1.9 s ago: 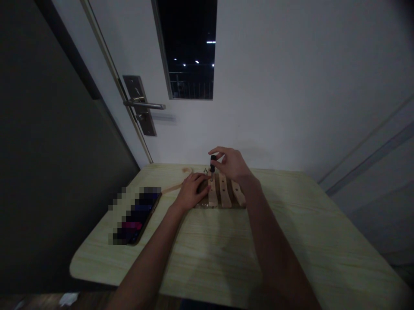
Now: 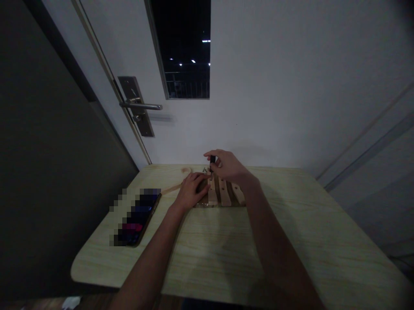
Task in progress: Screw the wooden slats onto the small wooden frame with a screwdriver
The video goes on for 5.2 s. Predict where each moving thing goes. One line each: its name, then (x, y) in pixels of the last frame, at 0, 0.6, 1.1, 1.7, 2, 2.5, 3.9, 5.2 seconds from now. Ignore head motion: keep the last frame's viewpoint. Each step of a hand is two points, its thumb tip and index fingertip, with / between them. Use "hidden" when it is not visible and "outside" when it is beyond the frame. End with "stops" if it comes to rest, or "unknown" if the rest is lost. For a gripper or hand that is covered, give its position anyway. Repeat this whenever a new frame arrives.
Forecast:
left hand: (209, 186)/(210, 178) (209, 186)/(210, 178) (209, 186)/(210, 178) (209, 186)/(210, 178) (209, 186)/(210, 178) (209, 186)/(210, 178) (208, 180)/(208, 171) (219, 163)/(218, 159)
right hand: (213, 165)/(203, 158) (208, 164)/(207, 160) (210, 162)/(205, 159) (211, 161)/(207, 157) (205, 162)/(211, 159) (211, 163)/(203, 160) (208, 162)/(211, 159) (220, 168)/(221, 168)

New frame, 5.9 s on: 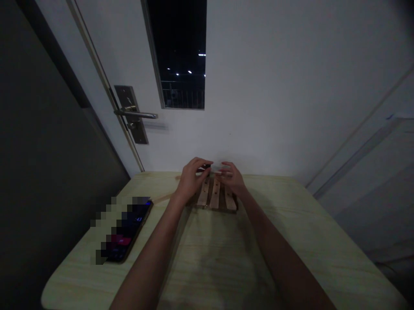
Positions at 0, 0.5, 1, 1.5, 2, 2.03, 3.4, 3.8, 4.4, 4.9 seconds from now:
right hand: (215, 178)/(221, 164) (215, 182)/(219, 168) (214, 182)/(218, 170) (214, 182)/(218, 171) (214, 182)/(218, 172) (214, 182)/(218, 172) (214, 182)/(220, 176) stops

